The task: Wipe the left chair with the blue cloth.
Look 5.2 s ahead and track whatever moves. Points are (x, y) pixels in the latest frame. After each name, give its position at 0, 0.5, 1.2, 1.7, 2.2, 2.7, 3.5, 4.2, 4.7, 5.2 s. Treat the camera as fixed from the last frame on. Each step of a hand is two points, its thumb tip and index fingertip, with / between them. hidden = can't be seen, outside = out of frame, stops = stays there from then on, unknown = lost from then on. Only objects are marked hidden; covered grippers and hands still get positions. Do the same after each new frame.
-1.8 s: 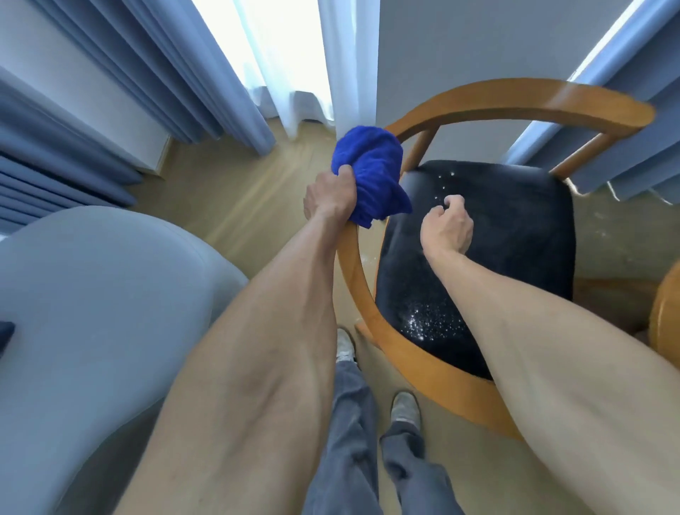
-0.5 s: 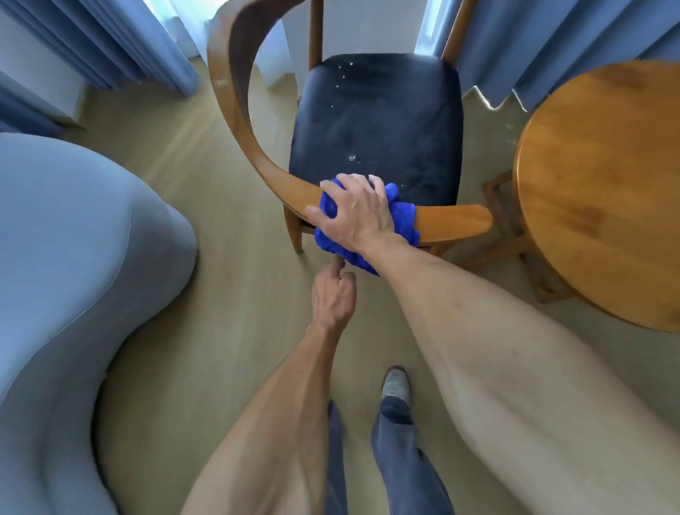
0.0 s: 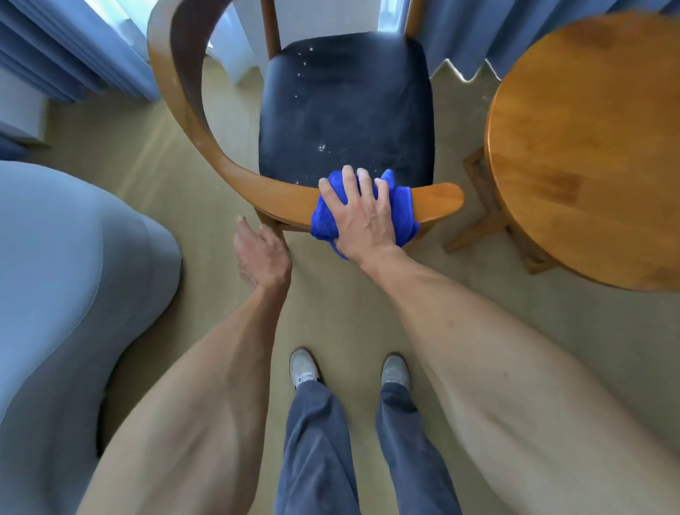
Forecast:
blue cloth: (364, 211) (455, 222) (389, 209) (259, 196) (216, 163) (199, 115) (208, 18) outside outside (396, 31)
left hand: (256, 226)/(238, 219) (285, 229)/(267, 223) (232, 202)/(245, 204) (166, 139)/(178, 137) (135, 63)/(142, 77) outside/(139, 2) outside outside (310, 17)/outside (242, 116)/(246, 127)
right hand: (346, 237)/(333, 182) (460, 212)/(468, 166) (363, 177)/(360, 182) (225, 153)/(251, 152) (208, 133)/(221, 140) (184, 63)/(209, 85) (218, 3)/outside outside outside (373, 36)/(387, 39)

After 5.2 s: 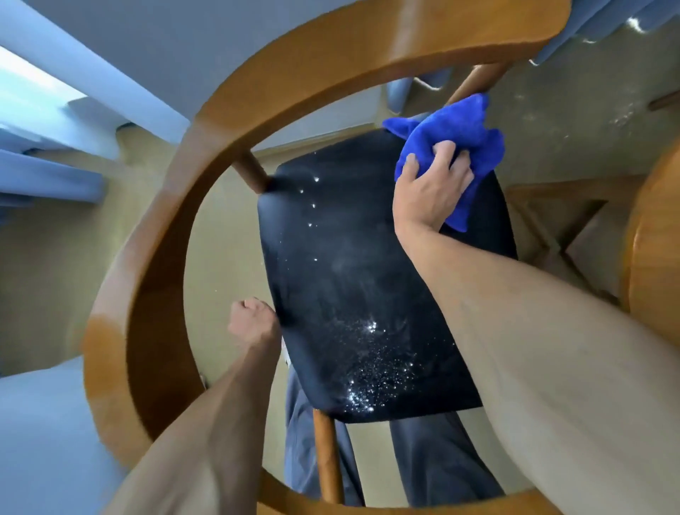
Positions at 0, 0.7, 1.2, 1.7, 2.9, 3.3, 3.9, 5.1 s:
blue cloth: (452, 149) (313, 179) (313, 169) (420, 139) (299, 210) (296, 205) (489, 194) (285, 224)
left hand: (246, 306)/(255, 312) (247, 291)/(255, 285) (280, 248)/(260, 225) (354, 216)/(338, 188) (252, 307)/(233, 291) (280, 280)/(258, 257) (423, 264)/(405, 240) (258, 363)/(238, 360)
right hand: (415, 160)/(435, 156) (265, 185)/(285, 159) (307, 189)/(296, 143) (439, 171)/(442, 118) (277, 255)/(289, 228) (327, 235)/(317, 210) (518, 188)/(549, 164) (274, 268)/(253, 233)

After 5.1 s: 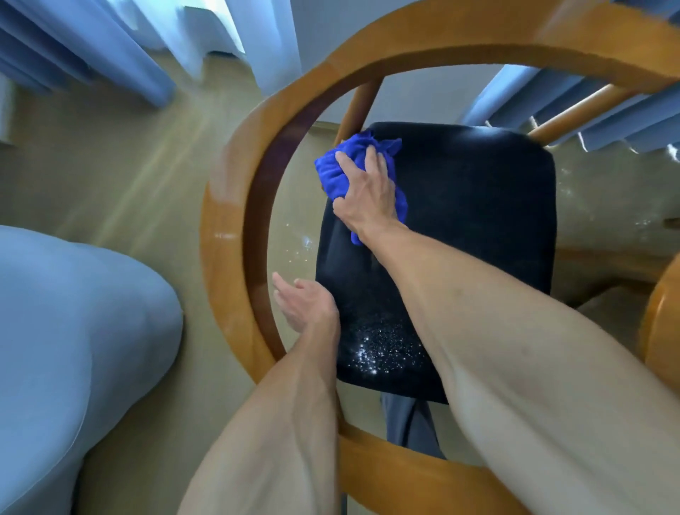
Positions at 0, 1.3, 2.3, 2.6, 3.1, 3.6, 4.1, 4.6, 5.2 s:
blue cloth: (357, 176) (526, 287) (395, 329) (392, 340) (400, 322) (400, 322) (401, 318) (385, 380) (484, 369)
left hand: (291, 285)/(269, 277) (451, 331)/(436, 302) (382, 341)/(365, 305) (361, 340)/(357, 301) (306, 488)/(288, 456) (316, 488)/(298, 465) (296, 366)/(285, 349) (328, 408)/(314, 390) (351, 400)/(322, 396)
right hand: (348, 199)/(342, 161) (553, 332)/(587, 293) (403, 370)/(395, 348) (444, 354)/(438, 328) (432, 479)/(434, 487) (405, 470)/(405, 452) (368, 335)/(382, 314) (352, 410)/(356, 385) (476, 396)/(493, 382)

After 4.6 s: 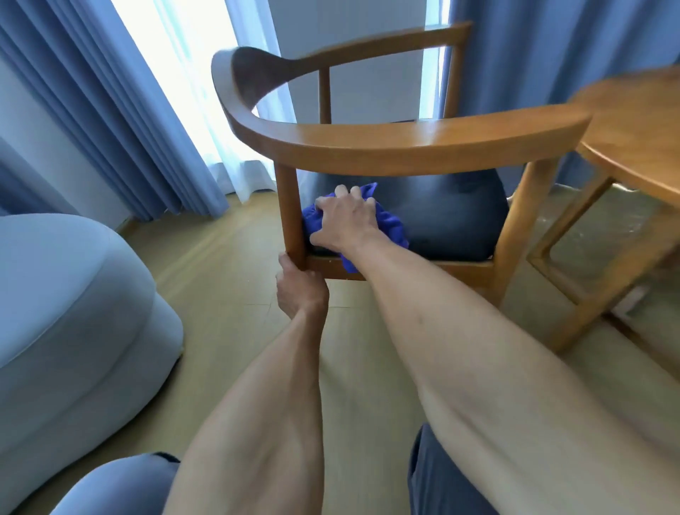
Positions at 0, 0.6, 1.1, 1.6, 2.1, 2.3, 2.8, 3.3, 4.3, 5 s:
blue cloth: (354, 225) (452, 208) (472, 201) (378, 201) (434, 205) (452, 208) (347, 237) (396, 220) (358, 315) (389, 401)
left hand: (301, 275)/(289, 261) (325, 260)/(293, 245) (312, 270)/(294, 252) (302, 266)/(293, 260) (317, 271)/(294, 273) (319, 270)/(292, 266) (305, 279)/(296, 268) (318, 282)/(300, 270) (301, 297)/(322, 305) (382, 325)/(343, 292)
right hand: (319, 235)/(322, 214) (442, 209)/(451, 189) (453, 189)/(475, 176) (348, 193)/(358, 179) (422, 207)/(438, 183) (443, 206)/(473, 188) (321, 245)/(339, 210) (395, 238)/(407, 205) (349, 283)/(375, 291) (445, 290)/(485, 318)

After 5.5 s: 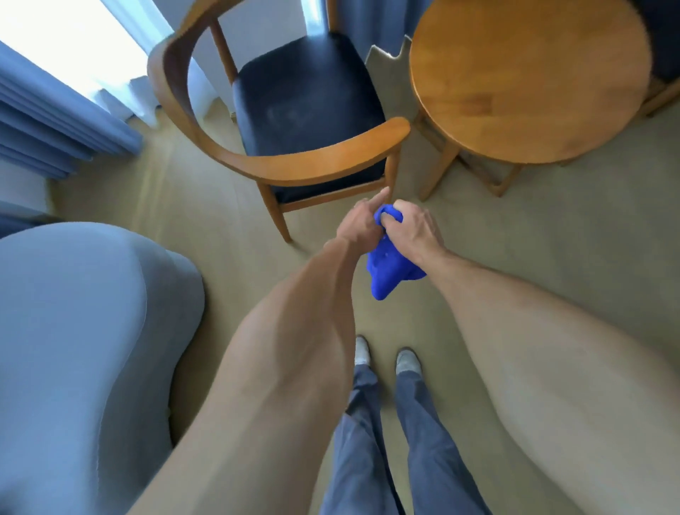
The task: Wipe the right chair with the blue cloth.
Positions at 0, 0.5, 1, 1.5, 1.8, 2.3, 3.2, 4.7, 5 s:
blue cloth: (391, 259) (520, 183) (622, 113) (578, 68) (568, 62) (595, 23) (525, 19) outside outside
left hand: (376, 225)/(386, 193) (488, 189)/(483, 183) (589, 101)/(582, 100) (521, 64)/(506, 51) (503, 55)/(488, 31) (526, 37)/(508, 33) (468, 69)/(452, 65) (622, 19)/(601, 4) outside
right hand: (388, 215)/(400, 226) (541, 177)/(536, 172) (653, 83)/(653, 82) (585, 58)/(603, 49) (541, 61)/(578, 39) (596, 22)/(604, 1) (508, 22)/(516, 2) outside outside

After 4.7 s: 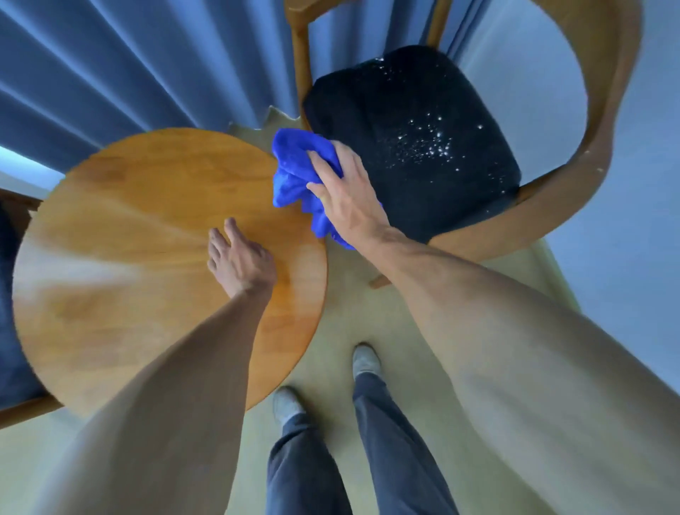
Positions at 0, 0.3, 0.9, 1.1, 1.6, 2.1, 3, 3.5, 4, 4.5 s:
blue cloth: (311, 181) (437, 166) (478, 252) (496, 229) (562, 186) (603, 112) outside outside outside (306, 1)
left hand: (250, 249)/(229, 224) (302, 244)/(279, 211) (381, 271)/(363, 248) (400, 261)/(381, 251) (467, 195)/(458, 206) (469, 195)/(473, 203) (439, 113)/(425, 116) (376, 71)/(368, 74) (311, 94)/(308, 107) (319, 113)/(313, 117)
right hand: (319, 181)/(317, 155) (447, 142)/(454, 115) (466, 240)/(490, 224) (505, 208)/(539, 194) (559, 149)/(624, 142) (625, 63)/(658, 71) outside outside outside outside

